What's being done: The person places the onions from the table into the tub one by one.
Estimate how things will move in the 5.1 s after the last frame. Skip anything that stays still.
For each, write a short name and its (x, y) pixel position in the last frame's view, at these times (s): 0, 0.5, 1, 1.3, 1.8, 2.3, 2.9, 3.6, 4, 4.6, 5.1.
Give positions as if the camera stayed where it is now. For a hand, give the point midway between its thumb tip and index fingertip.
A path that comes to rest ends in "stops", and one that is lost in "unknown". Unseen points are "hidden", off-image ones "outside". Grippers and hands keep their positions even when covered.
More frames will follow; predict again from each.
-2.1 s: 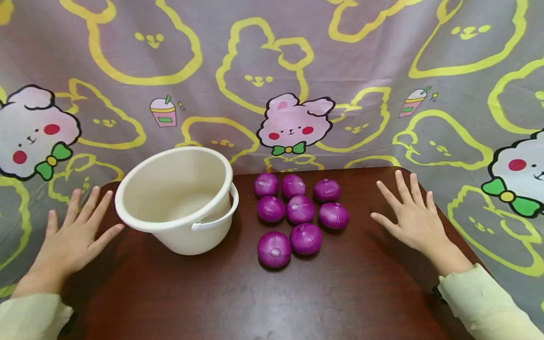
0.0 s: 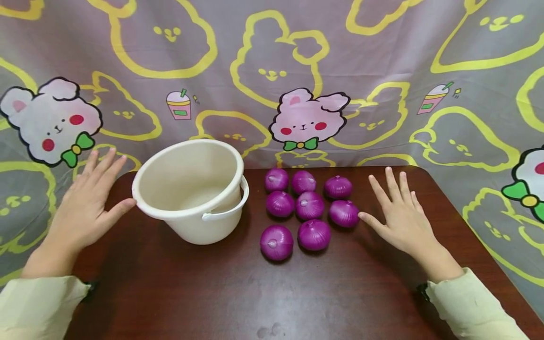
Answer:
left hand: (129, 177) (151, 187) (162, 190) (167, 193) (172, 194) stops

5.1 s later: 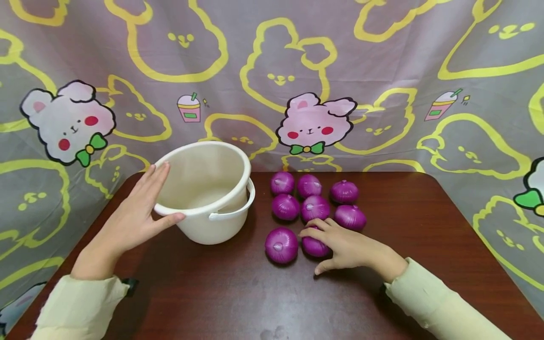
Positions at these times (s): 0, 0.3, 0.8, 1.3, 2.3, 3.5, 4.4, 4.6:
purple onion: (316, 242) (316, 243) (319, 242) (320, 240) (316, 233) (304, 223) (290, 213) (287, 211)
right hand: (306, 255) (304, 256) (306, 253) (308, 249) (303, 239) (291, 227) (277, 216) (273, 214)

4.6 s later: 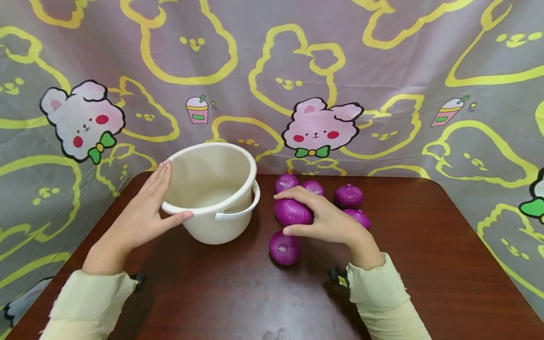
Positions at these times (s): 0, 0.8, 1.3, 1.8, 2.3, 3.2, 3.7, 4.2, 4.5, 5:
purple onion: (293, 213) (262, 191) (240, 183) (232, 176) (219, 185) (213, 204) stops
right hand: (279, 215) (244, 195) (220, 189) (209, 175) (202, 184) (223, 180) (252, 187) (270, 197) unknown

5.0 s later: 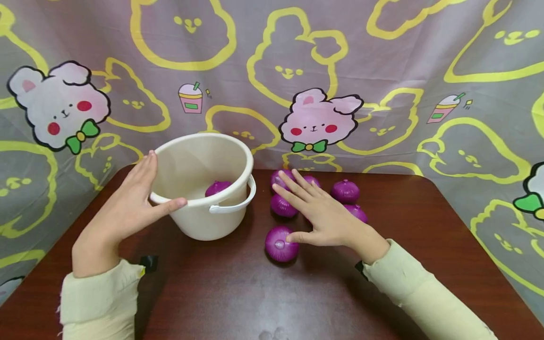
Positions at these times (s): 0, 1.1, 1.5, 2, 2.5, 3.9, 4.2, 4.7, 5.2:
purple onion: (281, 244) (281, 244) (281, 244) (281, 244) (280, 248) (282, 234) (282, 228) (284, 220) (284, 211)
right hand: (280, 213) (268, 235) (266, 243) (264, 251) (269, 258) (271, 241) (271, 234) (271, 226) (269, 217)

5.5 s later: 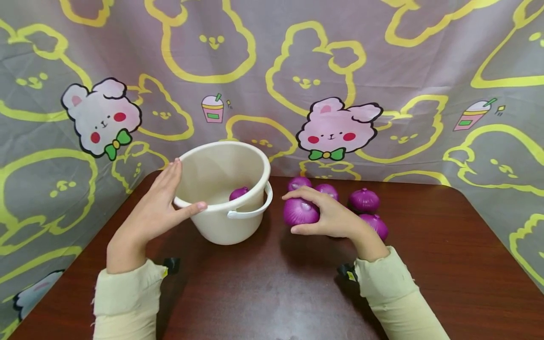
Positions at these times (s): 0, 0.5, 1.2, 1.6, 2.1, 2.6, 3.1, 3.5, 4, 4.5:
purple onion: (300, 212) (301, 206) (290, 191) (278, 178) (256, 173) (239, 169) (232, 172) (224, 184) (212, 200) (212, 200)
right hand: (287, 215) (287, 207) (277, 190) (265, 177) (241, 171) (225, 168) (218, 171) (221, 172) (221, 176) (226, 190)

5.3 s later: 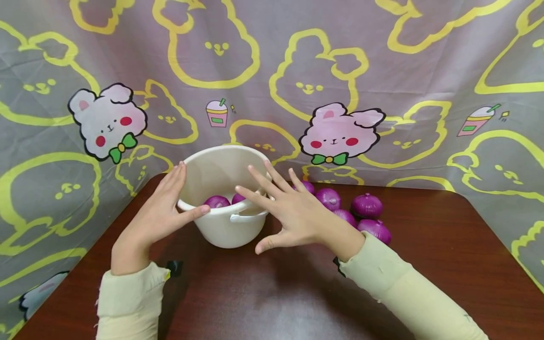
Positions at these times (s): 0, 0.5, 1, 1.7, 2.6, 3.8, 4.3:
right hand: (245, 217) (263, 221) (276, 221) (305, 215) unknown

